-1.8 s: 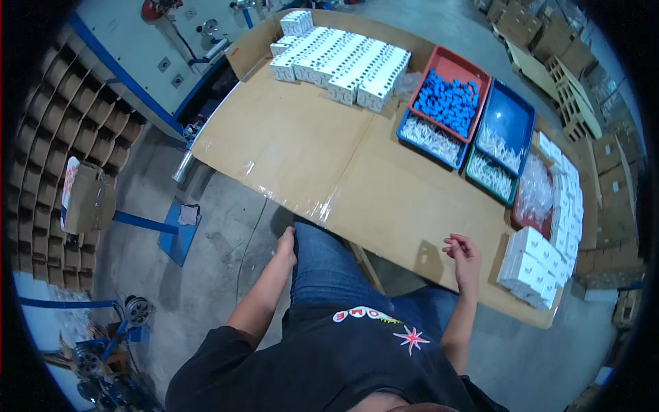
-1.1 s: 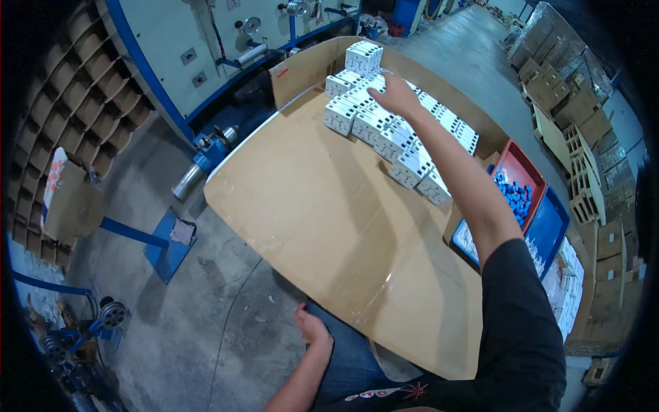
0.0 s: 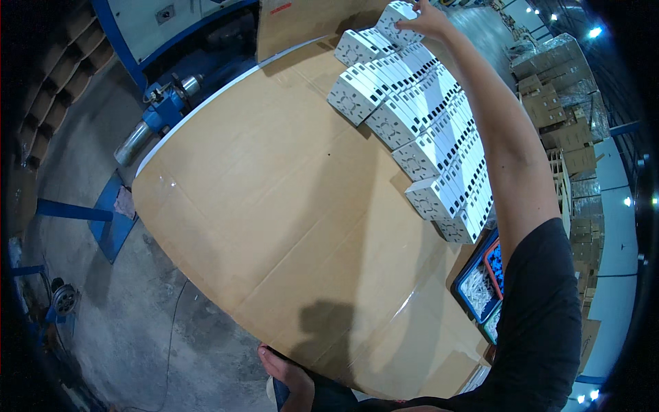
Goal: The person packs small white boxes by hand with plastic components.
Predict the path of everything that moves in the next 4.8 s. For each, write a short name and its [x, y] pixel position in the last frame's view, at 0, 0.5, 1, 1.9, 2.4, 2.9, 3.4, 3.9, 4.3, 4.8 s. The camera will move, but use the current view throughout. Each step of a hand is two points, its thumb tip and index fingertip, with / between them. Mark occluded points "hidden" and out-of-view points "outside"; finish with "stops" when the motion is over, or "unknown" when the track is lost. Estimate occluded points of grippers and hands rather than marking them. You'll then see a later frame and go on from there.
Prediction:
white box base: [402, 22] [449, 46] [421, 307] [418, 343] [436, 379] [425, 396] [415, 395] [408, 389] stops
white box base: hidden hidden hidden hidden [404, 337] [420, 315] stops
white box base: hidden hidden hidden hidden [403, 357] [413, 345] stops
white box lid with logo: hidden hidden hidden [438, 358] [453, 399] outside [430, 411] [455, 398] stops
left hand: [260, 350]/[268, 335] [264, 347]/[269, 335] [258, 340]/[267, 328] [386, 348]/[393, 335] [408, 366]/[403, 344] [434, 384]/[433, 381] [420, 385]/[423, 381] [410, 380]/[421, 376] [407, 395]/[420, 378] [405, 393]/[419, 379]
right hand: [395, 27]/[416, 9] [443, 68]/[461, 16] [403, 335]/[432, 306] [399, 355]/[424, 337] [415, 389]/[453, 364] [411, 407]/[438, 387] [410, 405]/[427, 385] [452, 383]/[454, 366] [413, 384]/[412, 374] [416, 384]/[417, 375]

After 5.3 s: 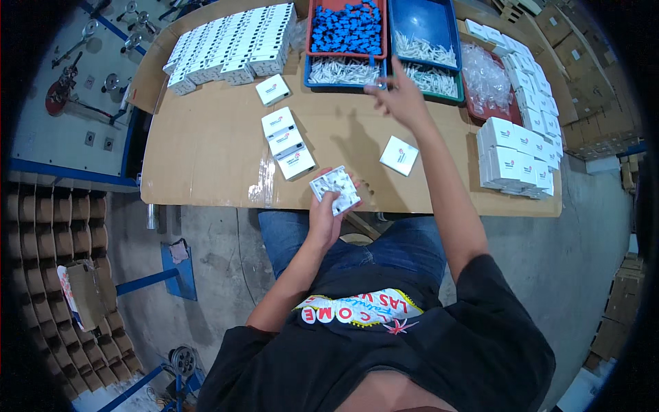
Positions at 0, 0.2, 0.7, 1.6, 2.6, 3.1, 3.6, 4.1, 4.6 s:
white box base: [336, 191] [326, 186] [342, 185] hidden [353, 152] stops
white box base: [273, 90] [273, 90] [273, 90] [274, 84] [363, 200] [366, 199] [362, 195] [354, 194] [327, 204]
white box lid with logo: [273, 89] [273, 89] [273, 89] [274, 82] [367, 200] [389, 177] [430, 152] stops
small blue plastic part: hidden hidden hidden hidden hidden [374, 187] [372, 179] [365, 179] [389, 195]
small clear plastic bag: hidden hidden [349, 186] [384, 132] stops
left hand: [338, 194]/[334, 168] [323, 184]/[322, 162] [334, 174]/[340, 163] [366, 216]/[356, 191] [353, 177]/[378, 182] [340, 182]/[372, 180] [367, 204]/[369, 171] [363, 204]/[360, 175] [331, 212]/[324, 182]
right hand: [370, 83]/[379, 73] [348, 116]/[348, 107] [351, 189]/[354, 185] [268, 96]/[282, 81] [357, 218]/[359, 176] [387, 186]/[382, 160] [374, 185]/[380, 175] [361, 185]/[358, 176] [389, 201]/[389, 194]

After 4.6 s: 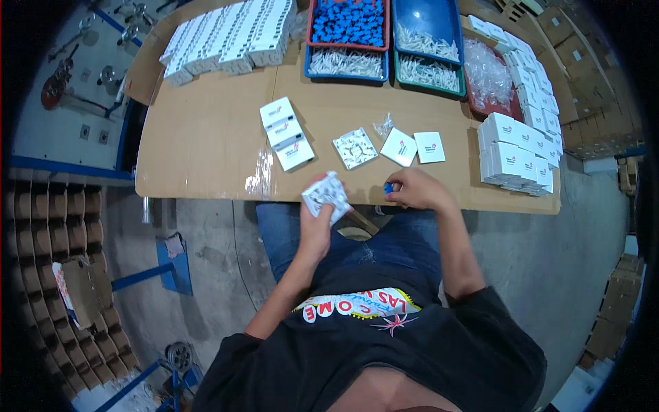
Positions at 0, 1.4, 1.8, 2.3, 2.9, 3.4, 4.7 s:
white box base: [326, 198] [366, 170] [385, 159] stops
white box base: [276, 112] [276, 112] [274, 112] [329, 190] [362, 195] [355, 196] [336, 190]
white box lid with logo: [276, 110] [276, 110] [274, 110] [330, 190] [365, 195] [431, 165] [443, 150]
left hand: [330, 206]/[323, 175] [387, 169]/[372, 156] [397, 209]/[395, 190] [297, 166]/[336, 171] [348, 179]/[371, 181] [351, 192]/[358, 171] [337, 192]/[337, 171]
right hand: [389, 195]/[389, 188] [327, 117]/[333, 106] [264, 123]/[284, 98] [336, 213]/[315, 175] [356, 214]/[359, 175] [417, 166]/[435, 147] [368, 109]/[379, 62]

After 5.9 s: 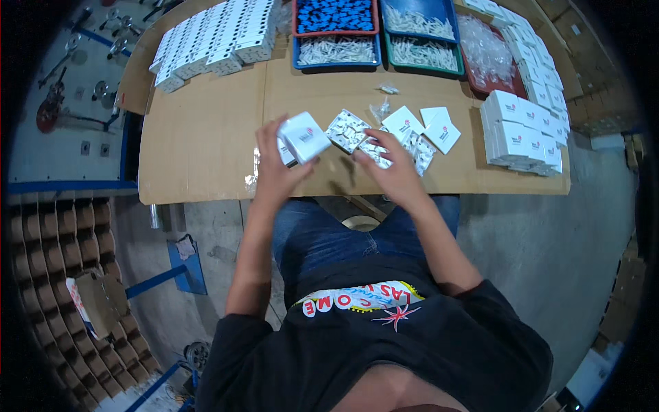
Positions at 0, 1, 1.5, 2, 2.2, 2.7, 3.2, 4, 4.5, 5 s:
white box base: [304, 137] [339, 195] [346, 185] [356, 190] [348, 182] [345, 176] [315, 165] [333, 173] stops
white box lid with logo: [304, 135] [341, 194] [373, 144] [360, 162] [364, 160] [348, 154] [318, 146] [347, 159] [354, 162] [353, 160]
small blue plastic part: hidden hidden [356, 168] [369, 172] [357, 162] [358, 162] [357, 164] hidden hidden hidden
left hand: [312, 160]/[286, 118] [317, 171]/[346, 169] [315, 170]/[350, 158] [344, 188]/[353, 175] [347, 183]/[351, 170] [354, 183]/[354, 173] [323, 168]/[322, 163] [336, 170]/[333, 161] [293, 162]/[268, 139] [299, 161]/[264, 141]
right hand: [359, 156]/[369, 132] [332, 216]/[326, 169] [373, 153]/[367, 130] [376, 145]/[361, 151] [373, 148]/[376, 144] [355, 169]/[364, 157] [350, 171]/[355, 157] [346, 168]/[350, 148] [348, 172]/[357, 155] [351, 165]/[359, 154]

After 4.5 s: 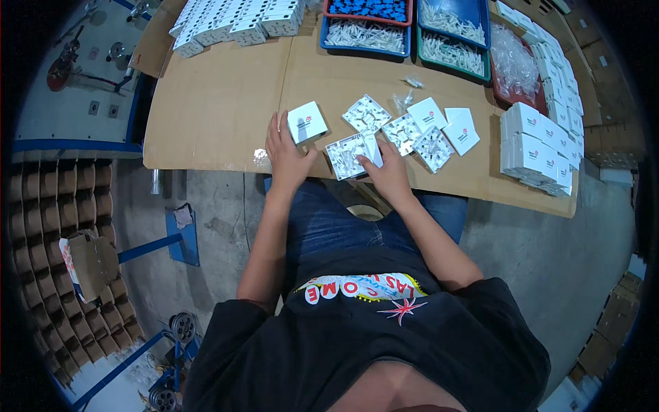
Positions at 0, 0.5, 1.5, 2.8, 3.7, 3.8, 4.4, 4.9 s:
white box base: [348, 157] [352, 153] hidden [371, 143] stops
white box base: [307, 123] [301, 126] [364, 148] [350, 170] [329, 162] [329, 161] [323, 163] [268, 152]
white box lid with logo: [370, 149] [369, 147] hidden hidden [387, 143] stops
white box lid with logo: [307, 122] [301, 124] [362, 146] [374, 139] [318, 109] stops
small blue plastic part: hidden hidden hidden [361, 157] [340, 146] [340, 146] [334, 148] [359, 131]
left hand: [308, 140]/[285, 113] [314, 140]/[282, 115] [371, 178]/[346, 144] [325, 150]/[360, 150] [341, 175]/[335, 141] [343, 172]/[335, 140] [334, 171]/[322, 144] [283, 160]/[261, 134]
right hand: [362, 158]/[373, 143] [366, 152]/[376, 142] [356, 157]/[369, 126] [376, 147]/[366, 123] [333, 154]/[339, 154] [335, 154]/[339, 149] [328, 154]/[329, 144] [355, 144]/[355, 134]

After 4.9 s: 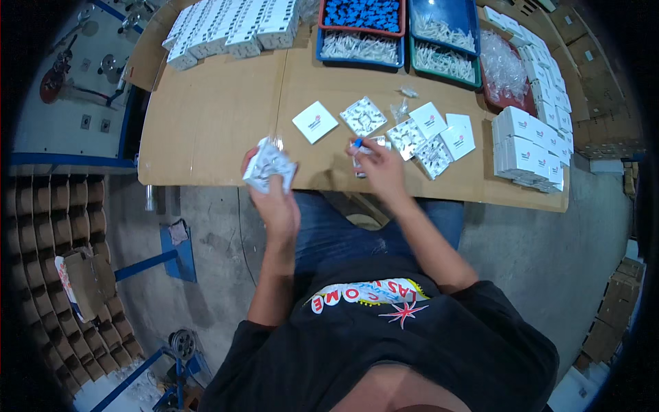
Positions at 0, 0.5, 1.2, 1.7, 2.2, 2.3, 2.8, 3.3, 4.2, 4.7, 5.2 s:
white box base: [364, 117] [364, 117] [364, 117] [364, 117] [364, 117] [364, 117] [364, 117] [364, 117] [363, 121] [386, 141] [381, 138]
white box base: [270, 167] [308, 167] [376, 158] [373, 164] [359, 167] [357, 169] [345, 162] [358, 153] stops
white box lid with logo: [315, 122] [315, 122] [315, 122] [315, 122] [315, 122] [315, 122] [315, 122] [309, 121] [428, 102] [436, 107] [415, 121]
small clear plastic bag: hidden hidden [346, 166] [376, 148] [420, 105] [420, 105] [420, 105] [420, 105] hidden hidden hidden
left hand: [285, 175]/[262, 149] [308, 165]/[305, 151] [321, 161]/[331, 145] [302, 157]/[319, 142] [298, 157]/[322, 145] [299, 158]/[322, 146] [306, 149]/[312, 148] [317, 153]/[295, 137] [349, 122]/[338, 123] [370, 121]/[366, 125] [404, 161]/[366, 109]
right hand: [354, 156]/[354, 146] [373, 55]/[384, 36] [340, 171]/[344, 169] [375, 145]/[376, 145] [368, 165]/[375, 160] [366, 165]/[372, 161] [361, 139]/[365, 129] [304, 131]/[311, 112] [452, 98]/[417, 79] [461, 113]/[431, 90] [441, 119]/[409, 108]

